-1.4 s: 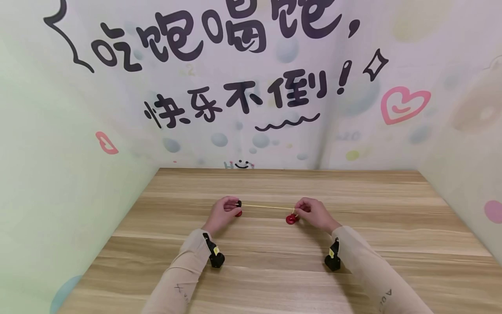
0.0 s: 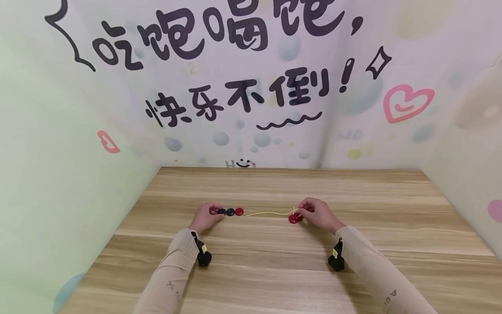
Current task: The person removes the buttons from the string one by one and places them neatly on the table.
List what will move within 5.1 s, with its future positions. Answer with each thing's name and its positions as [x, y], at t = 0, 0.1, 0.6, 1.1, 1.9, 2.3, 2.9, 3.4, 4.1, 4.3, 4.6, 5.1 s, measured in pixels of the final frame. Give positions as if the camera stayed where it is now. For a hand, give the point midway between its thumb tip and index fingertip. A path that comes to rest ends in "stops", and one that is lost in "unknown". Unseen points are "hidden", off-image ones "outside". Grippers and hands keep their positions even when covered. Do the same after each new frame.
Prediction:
red button: [295, 217] [294, 217] [295, 217] [293, 217] [289, 220] [288, 221] [284, 221] [282, 221] [283, 218] stops
red button: [293, 220] [293, 220] [293, 220] [292, 220] [289, 222] [288, 224] [284, 223] [283, 224] [281, 222] stops
yellow string: [271, 213] [271, 213] [272, 213] [272, 213] [278, 213] [277, 213] [274, 222] [273, 223] stops
left hand: [223, 212] [223, 212] [227, 205] [257, 204] [281, 212] [278, 212] [279, 214] [279, 213] [278, 214] stops
right hand: [298, 210] [298, 210] [294, 211] [287, 209] [281, 212] [281, 213] [280, 212] [281, 218] [277, 222] stops

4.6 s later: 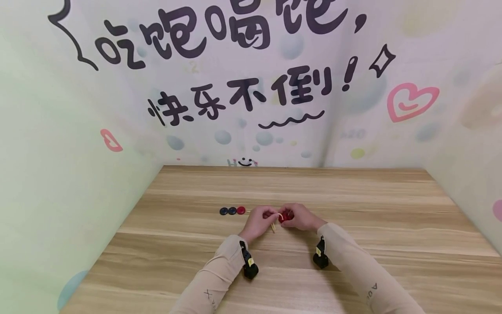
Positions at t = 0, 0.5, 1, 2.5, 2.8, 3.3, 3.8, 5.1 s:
red button: [284, 216] [285, 216] [286, 215] [284, 213] [284, 212] [284, 213] [284, 213] [266, 207]
red button: [282, 220] [284, 219] [285, 219] [286, 218] [286, 216] [286, 219] [287, 222] [294, 221]
yellow string: [274, 224] [272, 223] [272, 223] [274, 222] [273, 222] [273, 224] [273, 222] [278, 210]
left hand: [278, 215] [276, 212] [275, 212] [277, 213] [277, 213] [277, 215] [276, 211] [267, 208]
right hand: [279, 219] [279, 220] [281, 218] [283, 211] [282, 211] [282, 210] [283, 215] [290, 213]

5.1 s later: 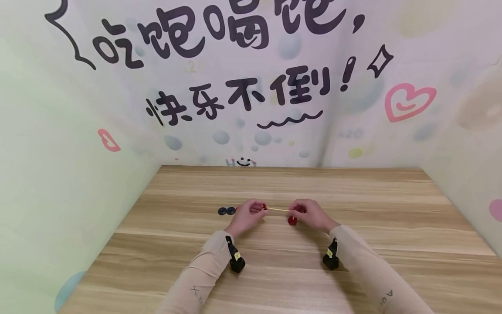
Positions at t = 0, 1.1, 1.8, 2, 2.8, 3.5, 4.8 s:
red button: [264, 207] [232, 209] [219, 207] [213, 206] [213, 209] stops
yellow string: [277, 209] [267, 211] [270, 220] [270, 220] [270, 221] [271, 222] [280, 223]
left hand: [265, 208] [234, 211] [220, 209] [215, 208] [215, 210] [239, 206] [284, 215]
right hand: [289, 213] [298, 214] [299, 214] [300, 215] [298, 214] [295, 214] [289, 215]

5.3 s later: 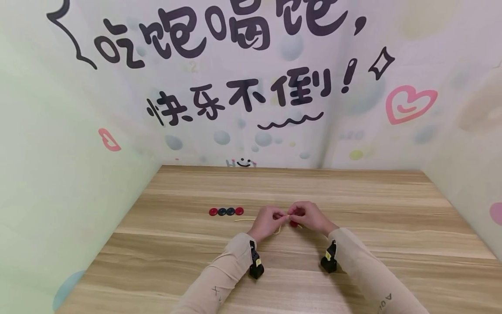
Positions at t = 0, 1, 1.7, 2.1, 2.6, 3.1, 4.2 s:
red button: [294, 223] [292, 217] [292, 213] [287, 213] [281, 212] [259, 208] [214, 206]
yellow string: [280, 227] [285, 212] [281, 220] [280, 220] [287, 214] [284, 212] [286, 219]
left hand: [288, 217] [290, 211] [287, 217] [291, 215] [283, 213] [262, 208] [219, 207]
right hand: [288, 216] [292, 219] [292, 213] [290, 215] [295, 216] [308, 218] [327, 217]

